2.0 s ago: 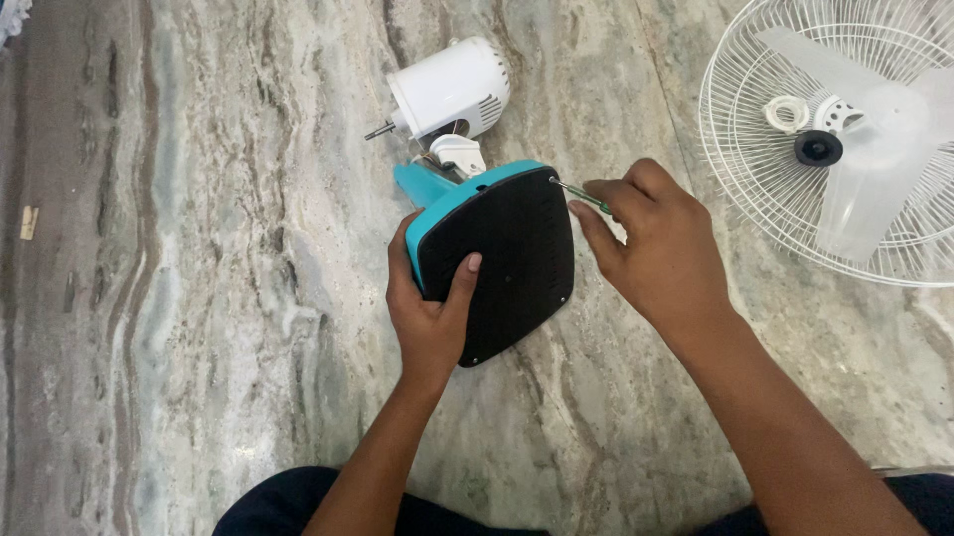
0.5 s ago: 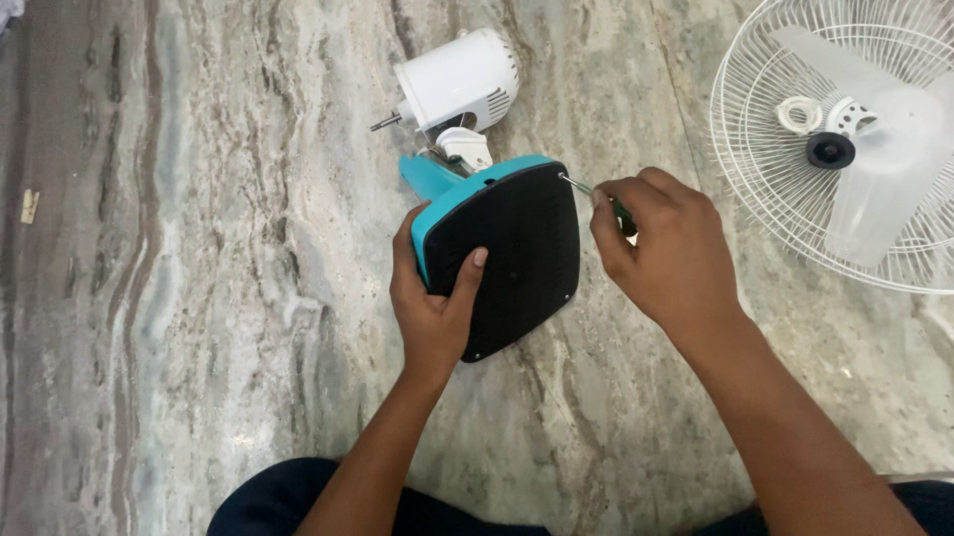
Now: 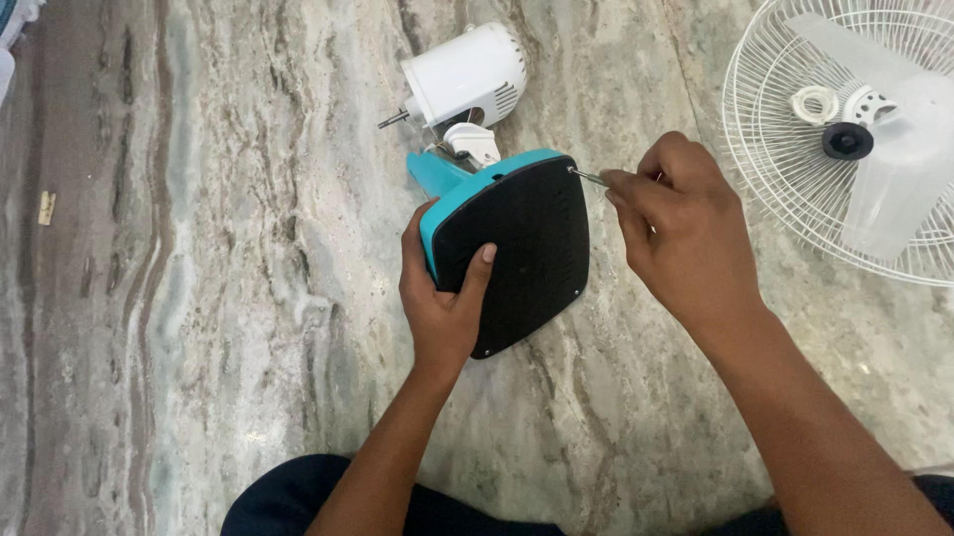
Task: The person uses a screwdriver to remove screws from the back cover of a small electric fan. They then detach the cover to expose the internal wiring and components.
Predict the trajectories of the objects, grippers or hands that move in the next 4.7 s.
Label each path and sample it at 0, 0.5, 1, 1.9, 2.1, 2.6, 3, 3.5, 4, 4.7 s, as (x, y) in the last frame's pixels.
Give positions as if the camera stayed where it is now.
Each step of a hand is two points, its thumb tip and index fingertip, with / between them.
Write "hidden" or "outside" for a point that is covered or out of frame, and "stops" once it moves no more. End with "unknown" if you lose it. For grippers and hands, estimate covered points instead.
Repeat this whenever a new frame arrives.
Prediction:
green-handled screwdriver: (614, 185) (612, 187) (611, 188) (616, 190) (617, 191) (619, 191) (626, 200) (622, 195) stops
right hand: (612, 195)/(601, 179) (607, 196)/(607, 191) (610, 194)/(612, 197) (613, 197)/(615, 192) (607, 198)/(611, 184) (612, 195)/(614, 188) (614, 197)/(617, 200) (607, 203)/(607, 181) (610, 204)/(607, 189) (612, 199)/(615, 194)

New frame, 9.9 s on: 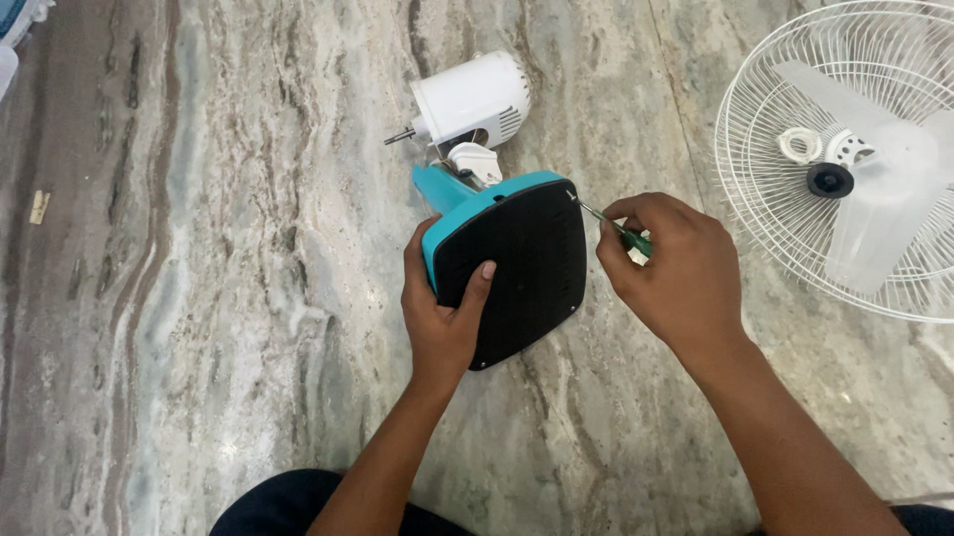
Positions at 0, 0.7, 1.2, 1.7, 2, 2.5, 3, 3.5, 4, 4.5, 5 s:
green-handled screwdriver: (619, 229) (616, 228) (616, 231) (613, 229) (615, 231) (610, 229) (613, 214) (601, 225) (594, 225) stops
small silver screw: (571, 195) (569, 194) (571, 197) (569, 196) (569, 195) (550, 203) stops
left hand: (488, 263)/(442, 219) (486, 263)/(440, 218) (489, 264)/(442, 219) (487, 264)/(439, 220) (488, 263)/(438, 218) (517, 273)/(517, 186) (534, 252)/(531, 195) (538, 242)/(533, 191) stops
right hand: (606, 230)/(609, 222) (607, 229)/(606, 219) (604, 231)/(605, 221) (601, 232)/(606, 222) (601, 233)/(609, 221) (593, 232)/(601, 215) (601, 214)/(597, 198) (587, 229)/(588, 218) (582, 233)/(583, 215) (580, 228)/(580, 215) (580, 225)/(580, 211)

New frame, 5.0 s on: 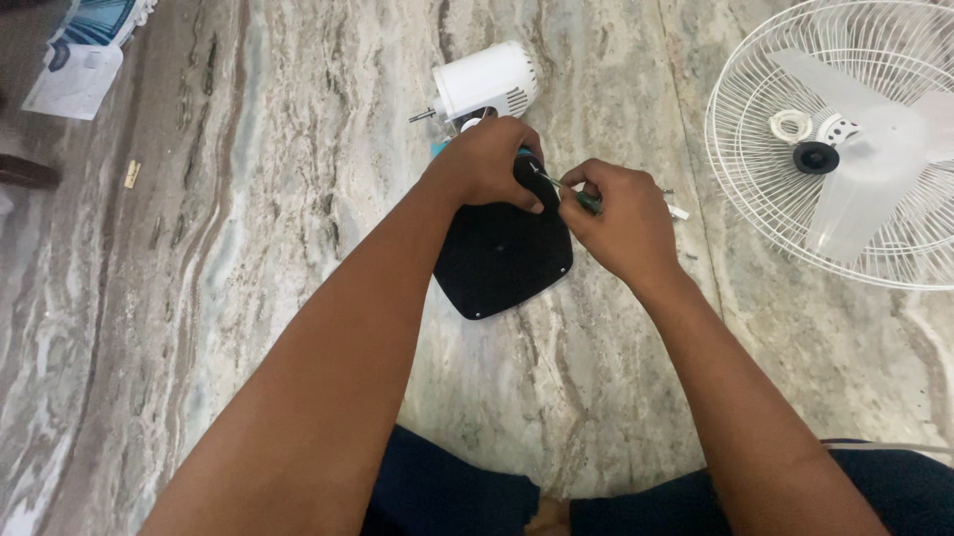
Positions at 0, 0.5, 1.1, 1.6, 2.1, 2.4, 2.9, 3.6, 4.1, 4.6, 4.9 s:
teal and white fan body with black base cover: (487, 213) (487, 213) (493, 216) (495, 216) (503, 215) (505, 212) (504, 213) (505, 206) (501, 178) (502, 162) (489, 166)
green-handled screwdriver: (574, 194) (601, 175) (582, 177) (576, 174) (722, 217) (723, 223) (711, 227) (593, 260) (564, 260) (530, 276) (532, 273)
small silver screw: (534, 167) (538, 166) (538, 166) (541, 170) hidden hidden hidden (693, 271) stops
left hand: (534, 213)/(531, 170) (533, 214)/(533, 166) (543, 215)/(537, 162) (543, 216)/(537, 166) (546, 215)/(546, 159) (547, 212)/(546, 159) (547, 213)/(546, 158) (562, 164)/(564, 103) (490, 248)/(485, 237) (482, 235)/(493, 235) (472, 233)/(486, 229)
right hand: (561, 195)/(564, 184) (582, 169)/(586, 167) (544, 183)/(559, 162) (546, 178)/(559, 171) (699, 234)/(708, 230) (714, 249)/(724, 240) (705, 251)/(723, 239) (567, 280)/(570, 275) (537, 281)/(544, 235) (527, 284)/(510, 270) (521, 279)/(515, 268)

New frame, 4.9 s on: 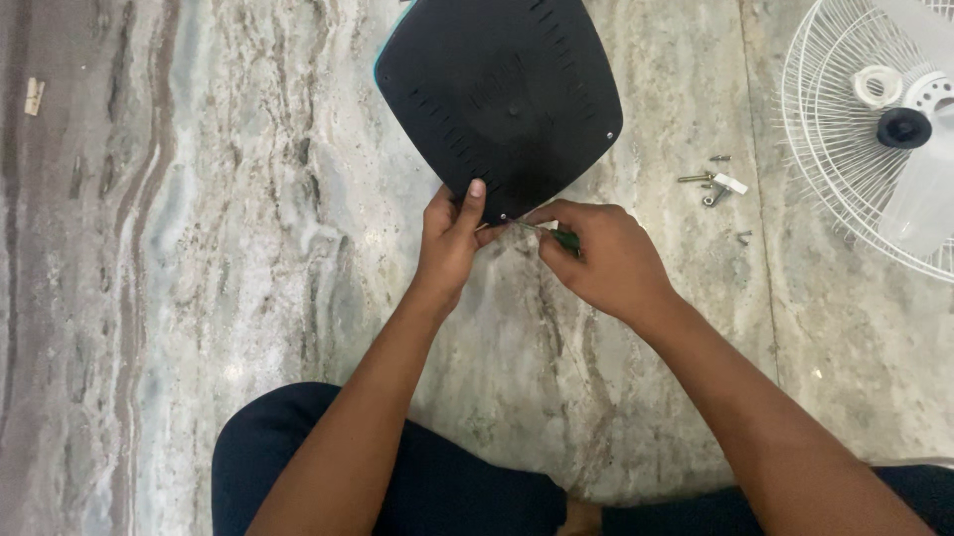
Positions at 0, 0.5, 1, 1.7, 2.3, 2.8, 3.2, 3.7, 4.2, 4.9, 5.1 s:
teal and white fan body with black base cover: (498, 89) (496, 92) (494, 83) (502, 84) (512, 92) (514, 98) (517, 100) stops
green-handled screwdriver: (553, 232) (552, 230) (550, 232) (533, 249) (525, 244) (528, 247) (533, 250) (526, 247) (526, 244) (539, 248) (542, 246)
left hand: (476, 180)/(491, 172) (473, 179)/(485, 168) (471, 177)/(487, 166) (480, 182)/(492, 179) (487, 185)/(498, 197) (488, 191)/(499, 195) (490, 191)/(499, 198) (489, 191)/(499, 202) (494, 192)/(502, 207) (496, 194)/(501, 198) (495, 194)/(502, 195)
right hand: (541, 240)/(531, 225) (548, 244)/(540, 227) (542, 241)/(533, 234) (525, 250)/(512, 253) (527, 260)/(524, 238) (530, 246)/(517, 253) (527, 254)/(519, 251) (530, 262)/(523, 243) (556, 273)/(535, 233) (535, 255)/(541, 249) (540, 250)/(539, 247)

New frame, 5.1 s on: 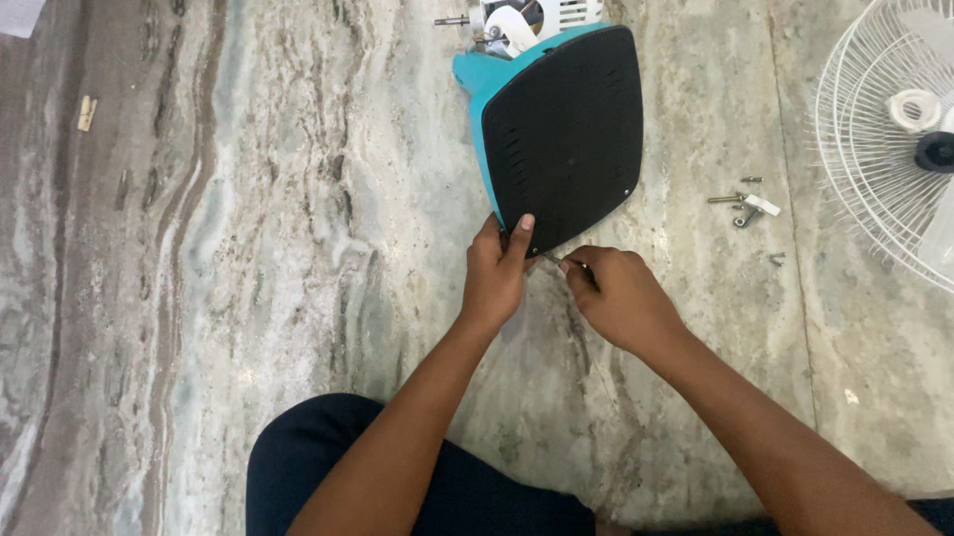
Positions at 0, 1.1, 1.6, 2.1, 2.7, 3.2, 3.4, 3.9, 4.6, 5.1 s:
teal and white fan body with black base cover: (553, 127) (553, 114) (553, 119) (552, 117) (551, 115) (549, 111) stops
right hand: (571, 270)/(568, 267) (593, 283)/(563, 247) (578, 276)/(573, 264) (568, 275)/(563, 259) (578, 270)/(567, 255) (570, 271)/(563, 255) (574, 266)/(570, 252) (572, 264)/(580, 263) (570, 265)/(572, 255) (578, 266)/(558, 244)

